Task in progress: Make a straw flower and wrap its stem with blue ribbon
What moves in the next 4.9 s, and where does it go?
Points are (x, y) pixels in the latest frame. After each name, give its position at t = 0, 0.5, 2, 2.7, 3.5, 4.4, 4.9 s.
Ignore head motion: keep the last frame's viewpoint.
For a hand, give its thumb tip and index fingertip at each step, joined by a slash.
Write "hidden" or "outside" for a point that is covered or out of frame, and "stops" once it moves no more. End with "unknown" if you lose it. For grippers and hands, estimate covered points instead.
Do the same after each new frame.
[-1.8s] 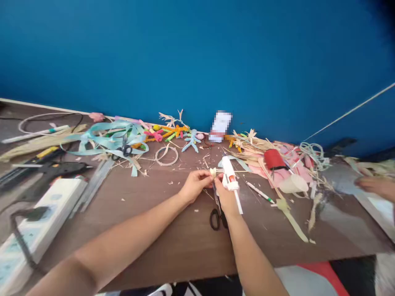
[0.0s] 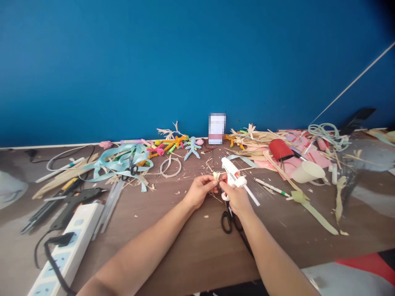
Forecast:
small cream straw flower: (217, 176) (218, 179) (221, 177) (218, 177) (214, 174) (213, 172) (205, 165)
left hand: (218, 182)/(218, 183) (220, 184)/(221, 186) (221, 184)/(222, 182) (220, 182)/(220, 182) (214, 178)/(216, 179) (216, 176)/(216, 176) (207, 169)/(208, 170)

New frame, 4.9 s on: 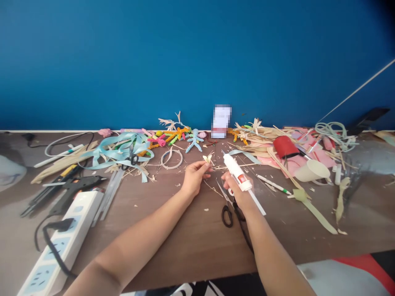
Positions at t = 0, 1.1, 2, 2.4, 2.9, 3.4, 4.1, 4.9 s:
white hot glue gun: (238, 173) (227, 176) stops
right hand: (226, 176)/(225, 179) (221, 178)/(225, 189) stops

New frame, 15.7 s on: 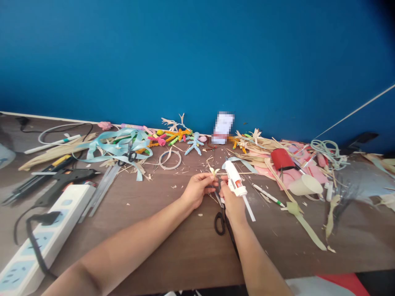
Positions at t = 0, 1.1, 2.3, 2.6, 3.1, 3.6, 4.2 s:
white hot glue gun: (235, 178) (230, 179) (259, 201) (261, 204) stops
pale straw petal: (292, 208) (292, 208) (292, 208) (292, 208) (261, 195) (225, 180) (217, 174)
left hand: (216, 177)/(216, 178) (220, 185)/(220, 185) (214, 177)/(213, 177) (215, 177)/(213, 178) (215, 177)/(213, 177) (214, 177)/(214, 178) (212, 174)/(213, 174)
right hand: (221, 181)/(221, 178) (219, 185)/(220, 184) (259, 211)/(263, 202) (304, 212)/(300, 210) (294, 211)/(290, 211) (230, 184)/(222, 181) (218, 180)/(212, 176)

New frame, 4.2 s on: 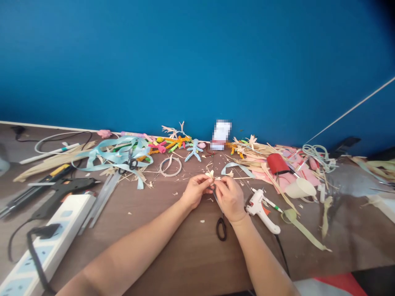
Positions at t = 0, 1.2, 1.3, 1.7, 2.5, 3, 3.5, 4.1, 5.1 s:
small cream straw flower: (210, 174) (210, 174) (211, 175) (212, 175) (215, 177) (214, 177) (214, 177) (214, 178) (216, 180)
left hand: (213, 180)/(214, 180) (213, 179)/(214, 180) (214, 180)/(214, 182) (215, 181)/(215, 181) (216, 183)/(216, 182) (216, 183)/(215, 182) (216, 182)/(215, 182) (215, 182)/(216, 183) (217, 186)/(219, 187)
right hand: (219, 185)/(213, 182) (219, 178)/(221, 180) (219, 179)/(220, 180) (217, 181)/(217, 182) (217, 181)/(217, 181) (216, 182)/(216, 182) (215, 182)/(215, 182) (215, 184)/(214, 185) (218, 184)/(218, 184)

